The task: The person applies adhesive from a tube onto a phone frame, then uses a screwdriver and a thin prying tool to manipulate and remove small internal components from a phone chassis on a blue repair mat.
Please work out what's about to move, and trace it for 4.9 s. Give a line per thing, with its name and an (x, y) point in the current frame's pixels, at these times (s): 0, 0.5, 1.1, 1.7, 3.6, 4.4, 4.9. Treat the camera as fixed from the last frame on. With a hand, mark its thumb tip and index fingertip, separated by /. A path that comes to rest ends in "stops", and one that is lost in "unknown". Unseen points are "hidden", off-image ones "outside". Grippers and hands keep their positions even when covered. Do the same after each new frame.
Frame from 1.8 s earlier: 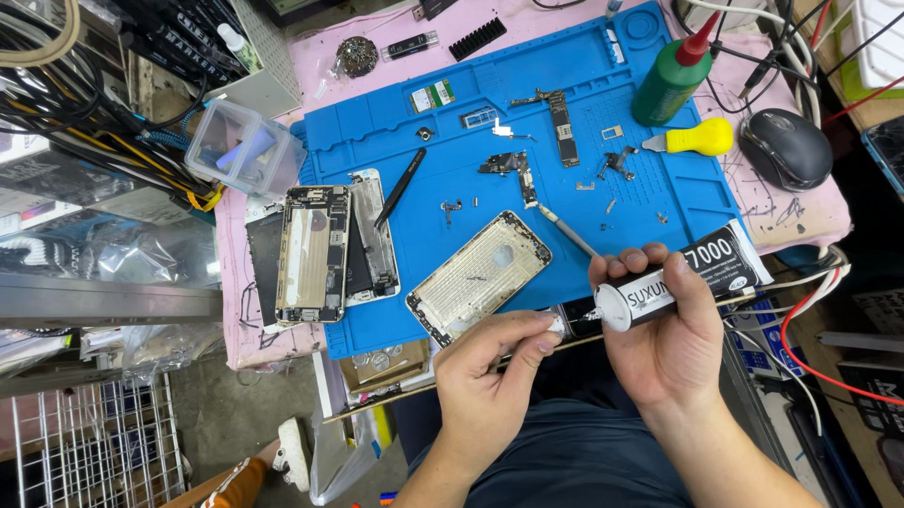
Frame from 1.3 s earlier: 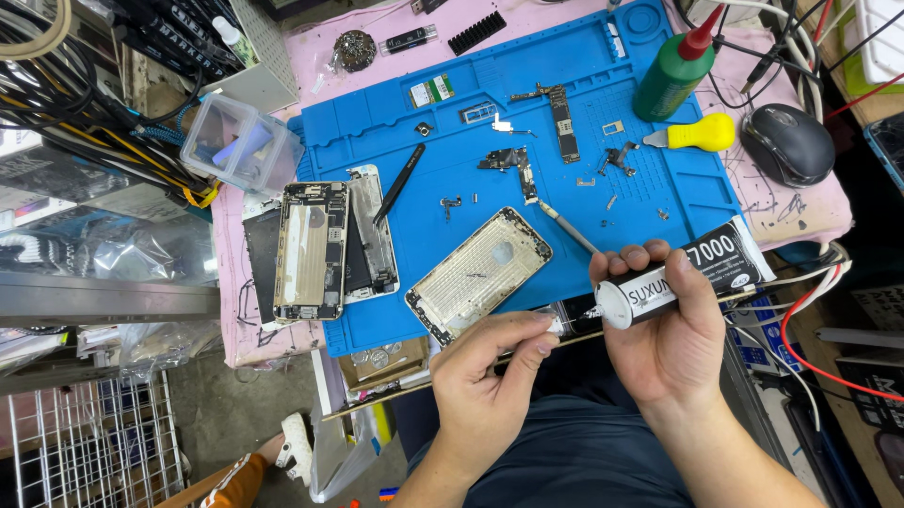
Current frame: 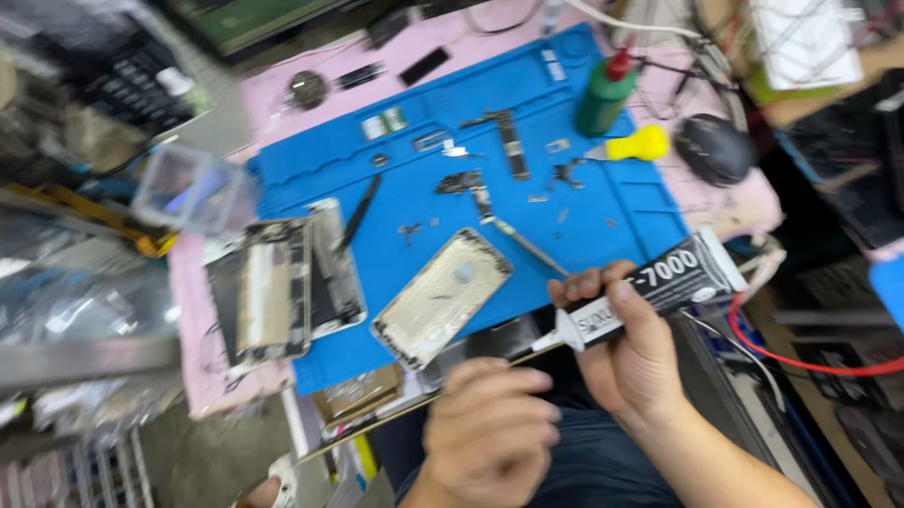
black and white T-7000 adhesive tube: (647, 291) (778, 330) outside hidden hidden hidden hidden
small black flex cable: (410, 231) (410, 231) (410, 231) (410, 231) (410, 231) (469, 299) (486, 310)
left hand: (542, 419)/(546, 426) (564, 331)/(559, 322) (598, 339)/(600, 311) (700, 406)/(712, 367) (426, 246)/(414, 246) (420, 315)/(410, 309) (416, 329)/(414, 316)
right hand: (621, 288)/(613, 284) (723, 323)/(722, 307) (891, 265)/(901, 248) outside (725, 235)/(731, 224) (483, 294)/(464, 285) (488, 313)/(482, 296)

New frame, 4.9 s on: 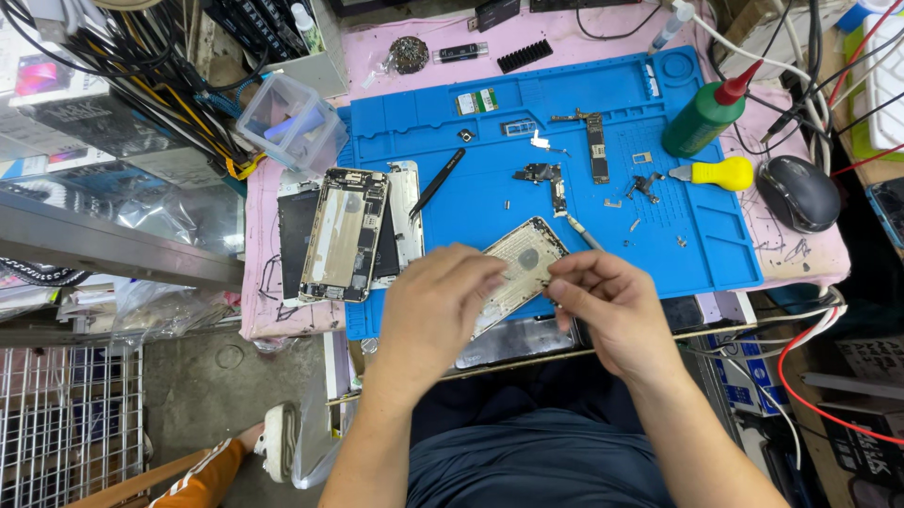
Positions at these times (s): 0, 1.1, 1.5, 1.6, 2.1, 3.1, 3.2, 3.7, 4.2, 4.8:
small black flex cable: (548, 286) (576, 333) (581, 344) (581, 345) (587, 350) (588, 369) (593, 371) (601, 373) (601, 370) (602, 358)
left hand: (496, 284)/(496, 272) (513, 312)/(517, 302) (544, 341)/(546, 330) (541, 338)/(546, 327) (539, 347)/(548, 334) (549, 358)/(546, 338) (546, 358)/(542, 340) (559, 363)/(550, 339) (560, 366)/(551, 342) (552, 350)/(548, 333)
right hand: (556, 287)/(551, 271) (592, 331)/(587, 317) (592, 362)/(594, 341) (596, 359)/(598, 336) (597, 362)/(600, 342) (604, 356)/(590, 343) (608, 355)/(592, 344) (615, 350)/(593, 345) (606, 338)/(588, 345) (610, 325)/(591, 329)

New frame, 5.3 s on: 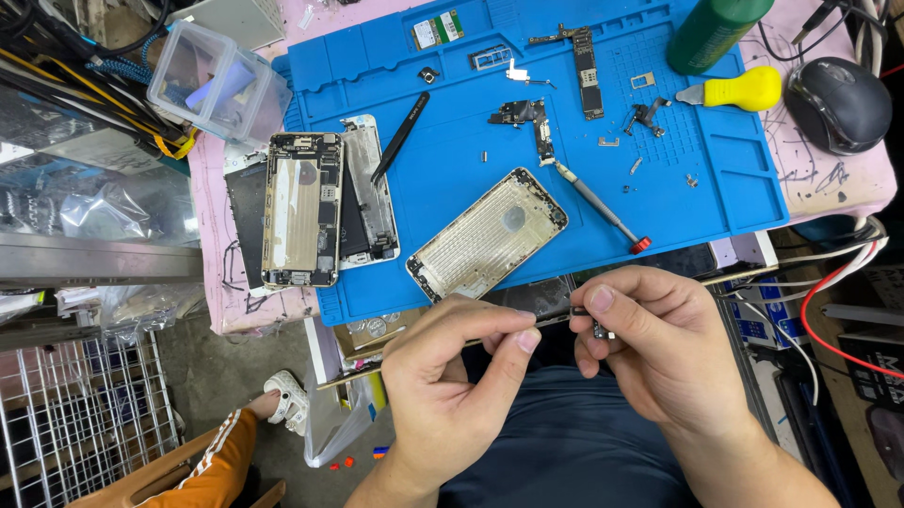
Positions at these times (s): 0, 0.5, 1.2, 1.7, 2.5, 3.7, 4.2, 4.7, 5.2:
small black flex cable: (595, 325) (589, 321) (583, 312) (570, 324) (565, 319) (565, 340) (564, 339) (562, 346) (557, 348)
tiny silver metal bracket: hidden hidden (544, 322) (542, 315) (536, 329) (549, 343) (551, 341) (554, 346) (553, 351)
left hand: (530, 333)/(524, 316) (536, 337)/(530, 316) (550, 339)/(540, 293) (552, 338)/(536, 290) (539, 348)/(525, 314) (532, 351)/(525, 334) (535, 346)/(528, 329) (530, 352)/(525, 328) (533, 348)/(536, 331)
right hand: (606, 292)/(586, 295) (602, 288)/(581, 288) (599, 287)/(577, 282) (586, 306)/(561, 296) (597, 305)/(572, 300) (593, 326)/(568, 320) (592, 328)/(567, 317) (586, 342)/(563, 326) (583, 347)/(563, 332)

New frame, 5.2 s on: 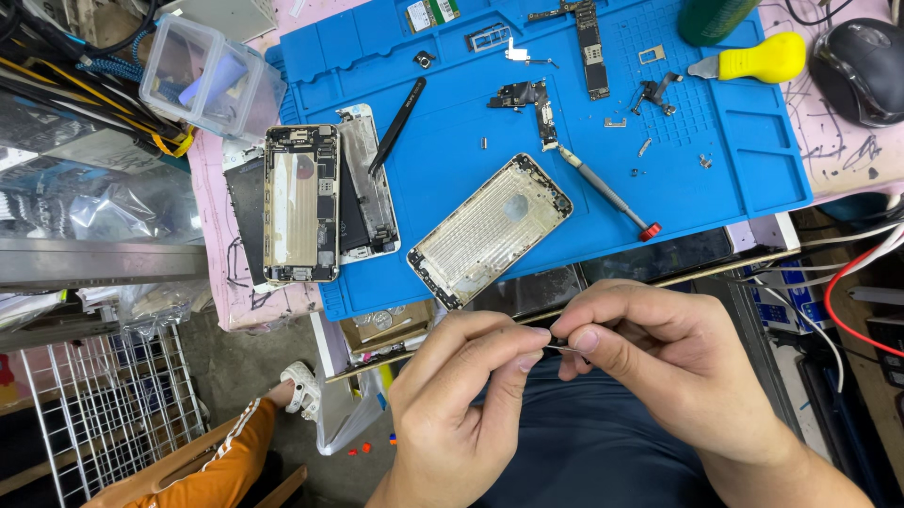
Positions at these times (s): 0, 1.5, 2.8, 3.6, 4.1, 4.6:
small black flex cable: (558, 343) (539, 279) (542, 257) (546, 271) (557, 342) (551, 358)
left hand: (531, 344)/(533, 327) (518, 287)/(517, 275) (518, 266)/(518, 256) (527, 275)/(524, 263) (533, 333)/(540, 344) (522, 346)/(532, 359)
right hand: (586, 340)/(566, 325) (560, 289)/(553, 269) (564, 259)/(548, 243) (566, 280)/(564, 259) (580, 353)/(574, 331) (575, 359)/(572, 349)

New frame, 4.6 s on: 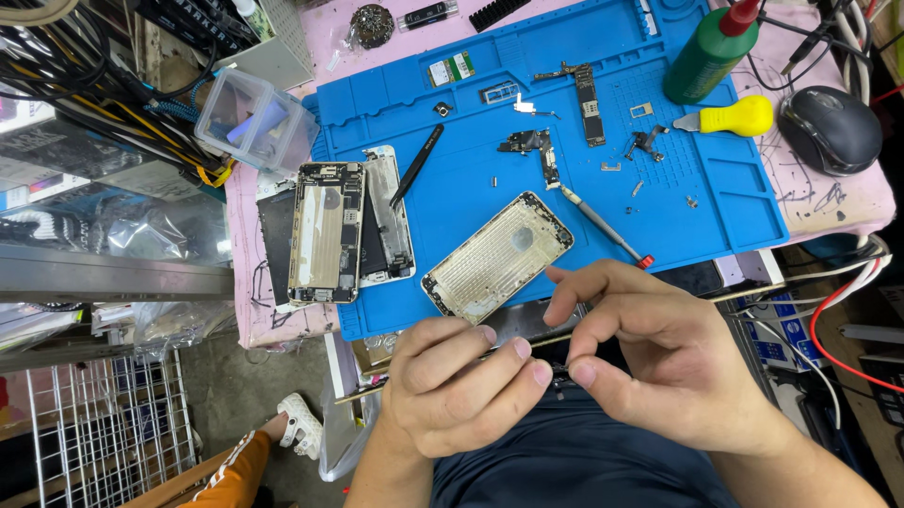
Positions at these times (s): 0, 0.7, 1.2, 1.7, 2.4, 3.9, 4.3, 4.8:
small black flex cable: (559, 374) (564, 379) (563, 359) (535, 300) (503, 235) (506, 228) stops
left hand: (533, 363)/(543, 372) (535, 361)/(523, 374) (541, 360)/(533, 339) (508, 308)/(500, 299) (478, 244)/(475, 236) (486, 234)/(485, 232) (486, 238)/(483, 231) (489, 242)/(484, 240)
right hand: (581, 376)/(578, 367) (581, 375)/(584, 364) (581, 348)/(584, 347) (597, 290)/(577, 282) (566, 236)/(565, 206) (538, 245)/(542, 219) (533, 252)/(532, 216) (534, 251)/(533, 218)

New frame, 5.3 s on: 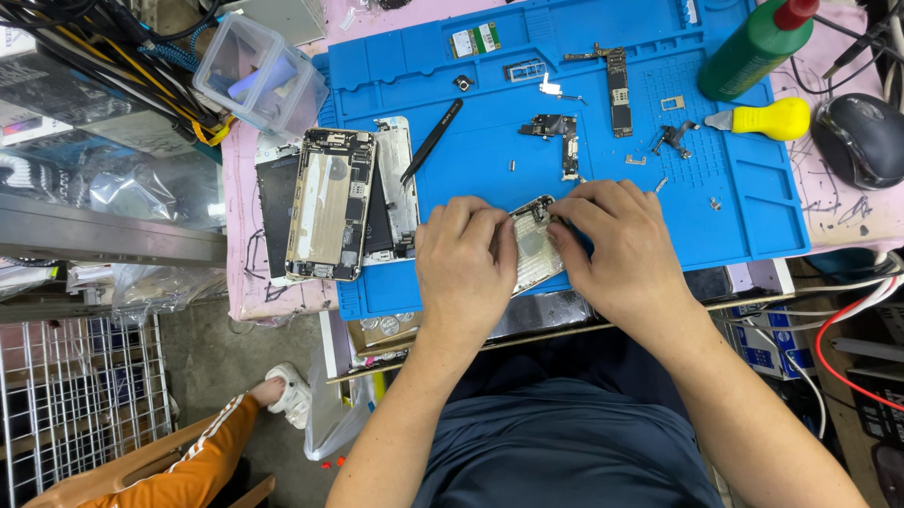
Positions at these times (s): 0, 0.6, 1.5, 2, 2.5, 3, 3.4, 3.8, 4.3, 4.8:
empty silver phone back housing: (520, 254) (517, 255) (516, 255) (511, 255) (507, 259) (499, 261) (511, 254) (509, 253) (509, 251) (502, 250)
small black flex cable: (535, 213) (526, 214) (528, 212) (517, 209) (517, 209) (537, 220) (552, 218) (552, 218) (551, 213) (541, 208)
left hand: (509, 224)/(506, 223) (506, 228)/(502, 228) (506, 223)/(501, 225) (506, 222)/(499, 224) (512, 248)/(492, 216) (514, 314)/(515, 208) (522, 315)/(524, 210) (531, 297)/(526, 206) stops
right hand: (558, 231)/(555, 211) (541, 211)/(547, 206) (537, 211)/(543, 199) (536, 211)/(548, 206) (532, 209)/(536, 198) (555, 217)/(554, 201) (625, 241)/(640, 206) (634, 236)/(637, 212) (571, 218)/(573, 208) (557, 218)/(572, 209)

